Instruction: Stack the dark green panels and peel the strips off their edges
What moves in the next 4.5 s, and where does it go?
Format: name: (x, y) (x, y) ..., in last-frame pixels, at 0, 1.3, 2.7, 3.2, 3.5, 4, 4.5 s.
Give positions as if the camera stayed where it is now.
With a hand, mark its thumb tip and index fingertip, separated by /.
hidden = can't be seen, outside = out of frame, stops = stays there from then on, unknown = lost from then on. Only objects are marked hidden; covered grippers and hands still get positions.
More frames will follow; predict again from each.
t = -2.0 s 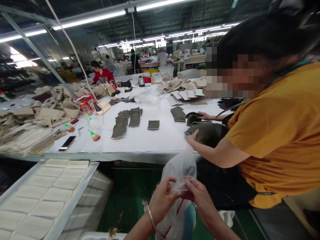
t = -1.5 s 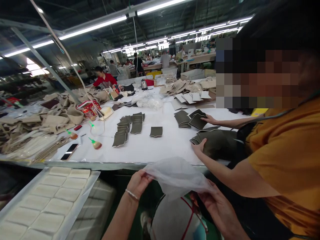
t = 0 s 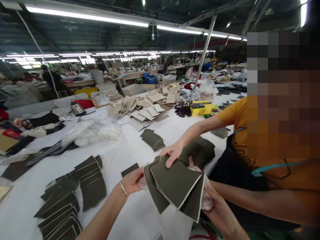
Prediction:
clear plastic bag: (175, 217) (159, 162) hidden (151, 146) (150, 147) (149, 150) (149, 150)
stack of dark green panels: (153, 140) (153, 140) (153, 141) (162, 144) (161, 146) (150, 140) (174, 153)
left hand: (152, 173)/(151, 172) (148, 154)/(150, 157) (146, 134)/(147, 135) (159, 137)/(160, 139) (158, 140)/(159, 141) (146, 138)/(147, 136) (157, 144)/(162, 145)
right hand: (204, 183)/(198, 175) (184, 169)/(181, 165) unknown

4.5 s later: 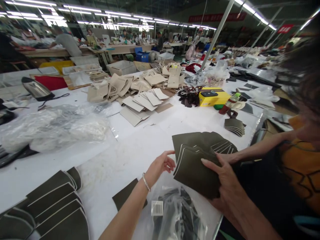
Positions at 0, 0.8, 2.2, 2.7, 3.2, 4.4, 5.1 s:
clear plastic bag: (178, 215) (185, 225) (166, 198) stops
stack of dark green panels: (198, 170) (200, 181) (156, 124) stops
dark green panel: (127, 196) (127, 196) (135, 187) (152, 143) (148, 139) (136, 148) (149, 122)
left hand: (174, 160)/(178, 158) (170, 180)/(166, 194) (127, 184)/(129, 182) (150, 134)/(149, 134) (145, 135)/(144, 131) unknown
right hand: (201, 159)/(204, 149) (197, 169)/(194, 158) (161, 186)/(160, 179) (154, 141)/(154, 143) (152, 137)/(154, 137) (142, 150)/(141, 154) (148, 120)/(149, 121)

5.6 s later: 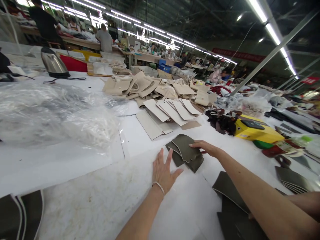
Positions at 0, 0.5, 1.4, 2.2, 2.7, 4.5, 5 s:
stack of dark green panels: (186, 153) (180, 160) (166, 170) (163, 173) (162, 166) (153, 162) (155, 164)
dark green panel: (185, 147) (181, 153) (170, 164) (164, 171) (164, 163) (155, 161) (156, 164)
left hand: (181, 169)/(172, 150) (172, 172)/(171, 154) (153, 176)/(155, 185) (148, 167)/(140, 165) (148, 170)/(145, 169) unknown
right hand: (191, 144)/(191, 144) (185, 150)/(185, 152) (175, 161)/(174, 162) (172, 172)/(171, 168) (169, 158)/(168, 156) (160, 154)/(160, 147) (162, 153)/(164, 147)

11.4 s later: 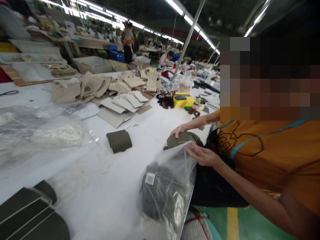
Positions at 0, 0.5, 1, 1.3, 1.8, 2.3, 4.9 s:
dark green panel: hidden hidden hidden outside outside hidden (130, 162)
right hand: (199, 152)/(187, 157) (196, 151)/(183, 147) (151, 216)/(154, 212) outside outside unknown

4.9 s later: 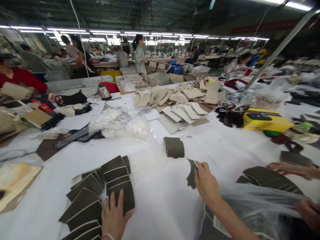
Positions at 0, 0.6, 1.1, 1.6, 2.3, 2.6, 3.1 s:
dark green panel: (122, 196) (130, 195) (160, 209) outside outside outside outside
left hand: (128, 208)/(123, 191) (124, 192)/(122, 182) unknown
right hand: (198, 172)/(195, 165) (158, 175)/(159, 172) (157, 219)/(161, 210) outside outside outside unknown

